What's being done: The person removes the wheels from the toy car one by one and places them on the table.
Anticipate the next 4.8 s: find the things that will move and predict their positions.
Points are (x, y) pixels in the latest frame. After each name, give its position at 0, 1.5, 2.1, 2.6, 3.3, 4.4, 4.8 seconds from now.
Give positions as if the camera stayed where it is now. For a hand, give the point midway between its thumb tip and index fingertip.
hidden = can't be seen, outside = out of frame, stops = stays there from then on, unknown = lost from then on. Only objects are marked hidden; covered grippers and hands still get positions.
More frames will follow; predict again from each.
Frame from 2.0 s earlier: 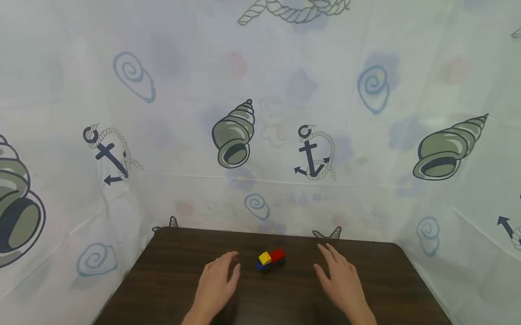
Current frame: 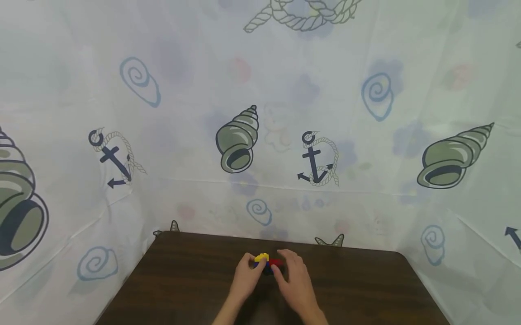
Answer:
blue, red and yellow toy car: (268, 264) (262, 277) (251, 276) (250, 277) (250, 274) (252, 265) (255, 266)
black toy wheel: hidden (265, 261) hidden hidden hidden (284, 260) (297, 267)
left hand: (256, 259) (254, 263) (238, 252) (238, 252) (243, 255) stops
right hand: (267, 258) (254, 259) (241, 255) (243, 259) (251, 259) (275, 259) (288, 267)

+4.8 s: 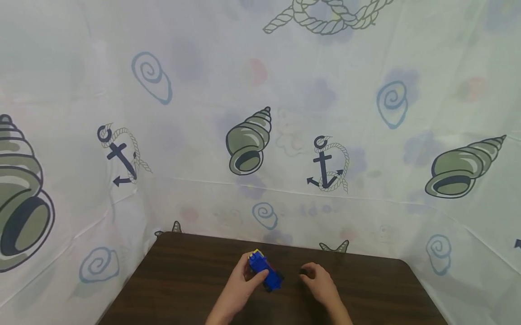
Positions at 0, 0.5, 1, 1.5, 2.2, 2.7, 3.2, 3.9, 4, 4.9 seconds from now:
black toy wheel: (280, 277) (281, 276) (282, 277) (284, 280) hidden hidden hidden hidden hidden (315, 277)
right hand: (294, 272) (293, 275) (294, 274) (284, 272) (265, 277) (257, 286) (258, 288) (263, 278) (264, 275) (307, 276)

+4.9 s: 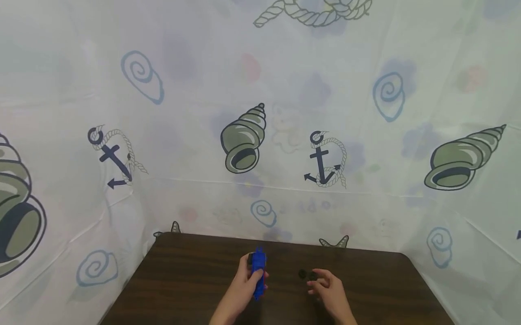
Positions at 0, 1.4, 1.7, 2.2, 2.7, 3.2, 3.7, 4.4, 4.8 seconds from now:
black toy wheel: hidden (272, 259) (279, 266) (281, 277) hidden hidden hidden (282, 277) (293, 274)
black toy wheel: hidden hidden (255, 267) (260, 264) (266, 261) (271, 257) (273, 258) (263, 252) (258, 251)
left hand: (252, 260) (262, 264) (259, 263) (259, 261) (259, 254) (260, 260) (260, 259) (258, 261) (254, 258)
right hand: (306, 274) (306, 270) (311, 263) (281, 269) (266, 276) (271, 279) (272, 279) (279, 273) (280, 263)

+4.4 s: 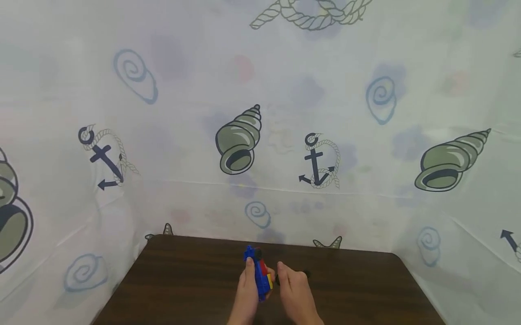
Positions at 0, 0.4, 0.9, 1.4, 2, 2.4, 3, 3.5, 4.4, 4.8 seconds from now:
blue, red and yellow toy car: (260, 274) (255, 272) (256, 273) (257, 273) (256, 273) (257, 275) (256, 273) (256, 274) (273, 285) (273, 285)
black toy wheel: (278, 279) (288, 275) (303, 279) (321, 271) (320, 272) (319, 274) (316, 270) (317, 272) hidden hidden
black toy wheel: (258, 254) (253, 252) (256, 253) (258, 254) (259, 254) (259, 256) (258, 255) (258, 255) (280, 270) (281, 271)
left hand: (253, 263) (249, 260) (251, 261) (251, 260) (252, 260) (253, 262) (252, 261) (251, 261) (270, 273) (271, 275)
right hand: (275, 275) (275, 264) (293, 269) (315, 264) (314, 269) (314, 270) (312, 267) (310, 270) (303, 267) (290, 268)

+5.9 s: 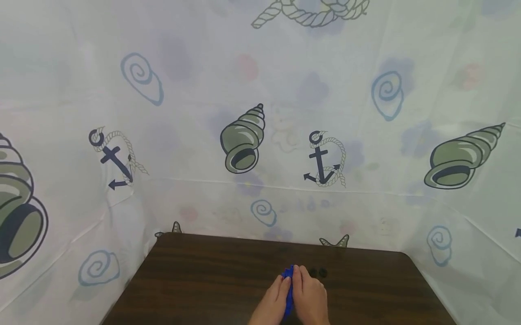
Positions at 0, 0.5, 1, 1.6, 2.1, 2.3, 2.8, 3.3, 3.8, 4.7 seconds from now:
blue, red and yellow toy car: (289, 292) (287, 295) (288, 294) (277, 291) (278, 296) (277, 297) (277, 290) (270, 276) (270, 269) (269, 268)
black toy wheel: hidden hidden (302, 280) (324, 276) (337, 274) stops
left hand: (284, 280) (284, 283) (287, 283) (275, 282) (272, 284) (270, 289) (269, 287) (260, 276) (259, 270) (262, 266)
right hand: (288, 273) (288, 276) (296, 274) (320, 270) (326, 274) (326, 271) (324, 269) (291, 256) (266, 266) (265, 267)

